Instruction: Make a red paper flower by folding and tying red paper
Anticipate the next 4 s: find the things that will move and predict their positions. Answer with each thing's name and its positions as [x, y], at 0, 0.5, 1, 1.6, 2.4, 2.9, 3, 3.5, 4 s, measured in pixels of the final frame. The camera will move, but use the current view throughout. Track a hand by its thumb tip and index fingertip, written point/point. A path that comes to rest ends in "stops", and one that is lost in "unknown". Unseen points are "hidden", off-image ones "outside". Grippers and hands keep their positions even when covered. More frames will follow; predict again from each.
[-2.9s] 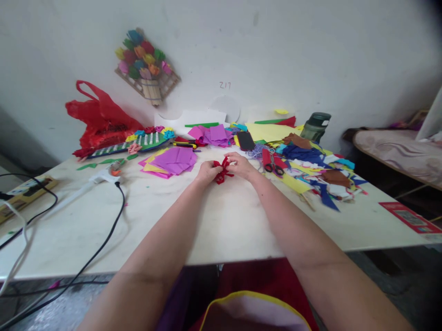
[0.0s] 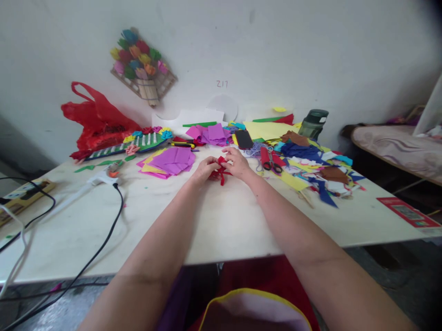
left hand: [221, 167]/[219, 164] [223, 169]/[221, 167] [225, 169]/[222, 169] [223, 170]/[221, 171] [225, 172]/[222, 171] [224, 172]/[223, 170] [224, 172]/[223, 170] [225, 174]/[222, 172] [225, 176]/[224, 173]
right hand: [222, 163]/[225, 166] [223, 163]/[227, 165] [222, 162]/[226, 164] [222, 164]/[226, 168] [224, 167]/[227, 169] [224, 166]/[225, 169] [225, 167]/[226, 169] [225, 170]/[225, 169] [226, 171]/[225, 171]

